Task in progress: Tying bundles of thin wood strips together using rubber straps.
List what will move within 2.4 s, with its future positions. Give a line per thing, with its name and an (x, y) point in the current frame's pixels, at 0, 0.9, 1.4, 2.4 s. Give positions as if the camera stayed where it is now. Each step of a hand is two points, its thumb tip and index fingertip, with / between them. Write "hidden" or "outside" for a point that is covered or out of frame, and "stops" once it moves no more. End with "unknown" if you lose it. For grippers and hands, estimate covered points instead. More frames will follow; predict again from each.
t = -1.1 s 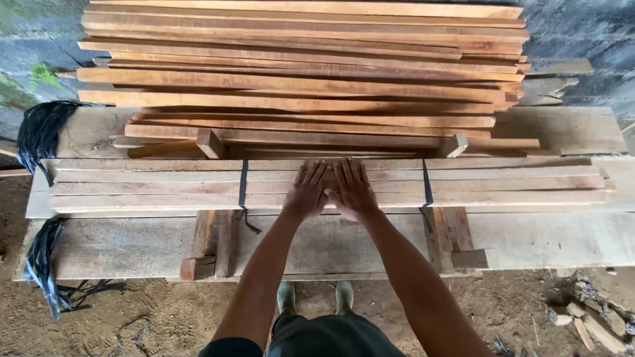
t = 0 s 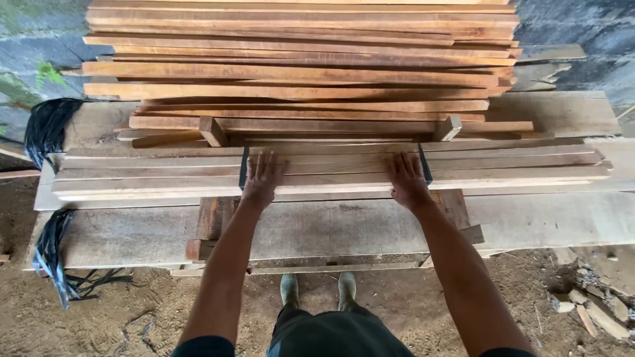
left hand: (268, 193)/(287, 161) (260, 178)/(266, 141) (305, 179)/(286, 153) (295, 181)/(278, 149)
right hand: (396, 188)/(383, 157) (389, 181)/(390, 139) (380, 178)/(396, 149) (371, 181)/(386, 143)

